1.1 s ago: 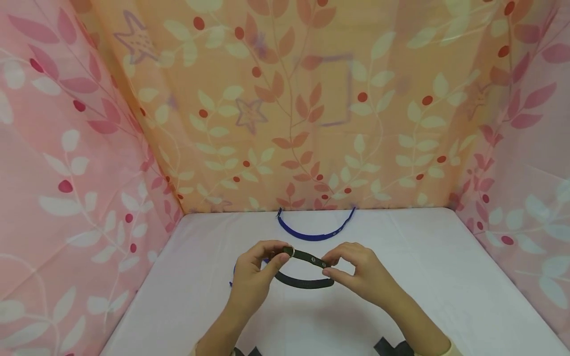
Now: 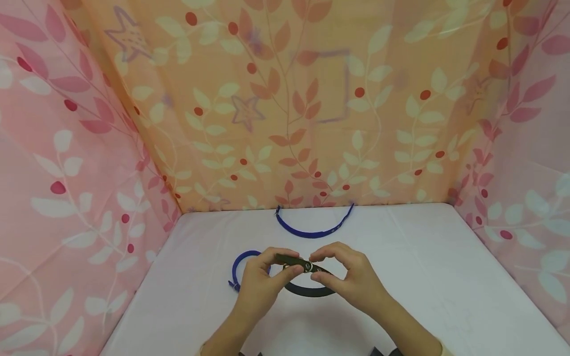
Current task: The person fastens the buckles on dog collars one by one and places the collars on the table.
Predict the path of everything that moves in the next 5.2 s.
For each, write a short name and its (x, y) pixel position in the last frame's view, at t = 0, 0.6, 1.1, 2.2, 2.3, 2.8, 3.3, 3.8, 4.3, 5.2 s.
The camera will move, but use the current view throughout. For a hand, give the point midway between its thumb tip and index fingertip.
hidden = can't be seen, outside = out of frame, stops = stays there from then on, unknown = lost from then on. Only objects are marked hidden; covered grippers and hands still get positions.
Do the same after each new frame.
left hand: (300, 264) (291, 259) (307, 274) (304, 270) (303, 269) (300, 266) (303, 269) (307, 276) (309, 276) (303, 267)
right hand: (312, 271) (309, 271) (316, 268) (337, 252) (336, 255) (332, 265) (328, 269) (323, 274) (319, 268) (315, 268)

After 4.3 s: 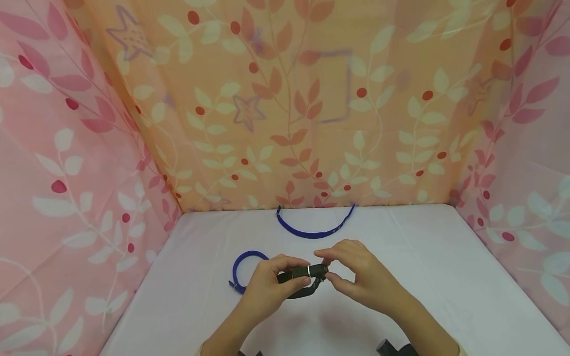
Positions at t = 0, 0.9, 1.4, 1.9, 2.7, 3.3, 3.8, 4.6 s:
dark green dog collar: (302, 279) (312, 284) (316, 282) (319, 283) (311, 279) stops
left hand: (310, 276) (304, 268) (291, 257) (303, 263) (309, 267) (309, 266) (311, 269) (315, 273)

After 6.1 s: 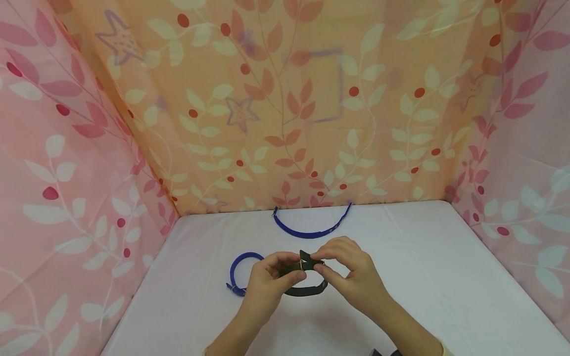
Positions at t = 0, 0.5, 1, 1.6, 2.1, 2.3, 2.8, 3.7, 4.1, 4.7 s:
dark green dog collar: (304, 276) (301, 275) (302, 276) (301, 274) (298, 271) (297, 272) (298, 268) (310, 256) (309, 255) (317, 264)
left hand: (303, 269) (306, 270) (306, 268) (307, 269) (306, 269) (298, 263) (287, 256) (290, 251) (291, 251) (296, 258)
right hand: (313, 266) (314, 267) (319, 269) (321, 276) (315, 268) (316, 263) (316, 272) (328, 262) (329, 265) (334, 260)

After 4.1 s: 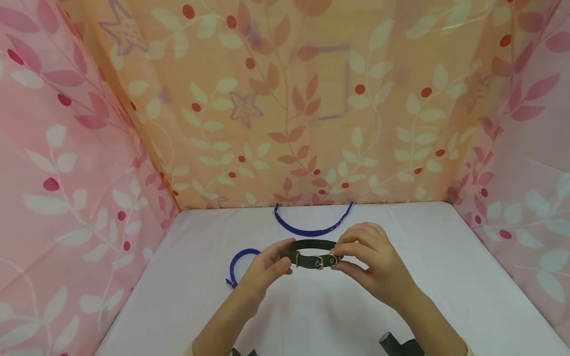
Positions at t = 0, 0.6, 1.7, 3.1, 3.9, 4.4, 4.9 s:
dark green dog collar: (313, 254) (320, 263) (314, 248) (317, 264) stops
left hand: (293, 249) (299, 257) (295, 250) (300, 264) (300, 268) (299, 265) (292, 237)
right hand: (332, 264) (337, 259) (328, 247) (329, 265) (329, 266) (333, 260) (338, 233)

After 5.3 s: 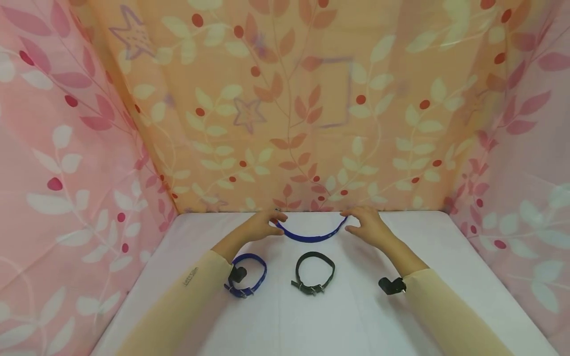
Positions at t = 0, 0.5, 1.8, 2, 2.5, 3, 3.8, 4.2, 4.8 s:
blue dog collar: (311, 238) (312, 239) (307, 230) (307, 230) (302, 228) (305, 238) (305, 261) (315, 273) (318, 275)
left hand: (285, 227) (281, 222) (254, 229) (251, 233) (240, 234) (228, 242) (227, 243) (237, 236) (255, 247)
right hand: (343, 222) (347, 215) (357, 224) (359, 224) (364, 222) (380, 228) (392, 226) (395, 218) (380, 222)

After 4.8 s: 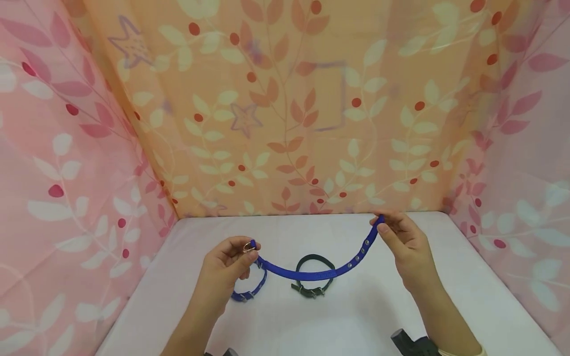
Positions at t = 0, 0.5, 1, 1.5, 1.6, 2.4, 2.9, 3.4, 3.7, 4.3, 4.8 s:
blue dog collar: (316, 276) (316, 300) (310, 290) (312, 289) (312, 289) (313, 297) (314, 297) (309, 297) (304, 292) (301, 289) (310, 292)
left hand: (253, 249) (276, 257) (289, 269) (300, 279) (301, 281) (304, 283) (303, 284) (301, 282) (292, 274) (290, 270) (305, 284)
right hand: (376, 222) (343, 247) (319, 268) (308, 280) (307, 281) (307, 284) (305, 286) (304, 284) (307, 283) (306, 284) (310, 278)

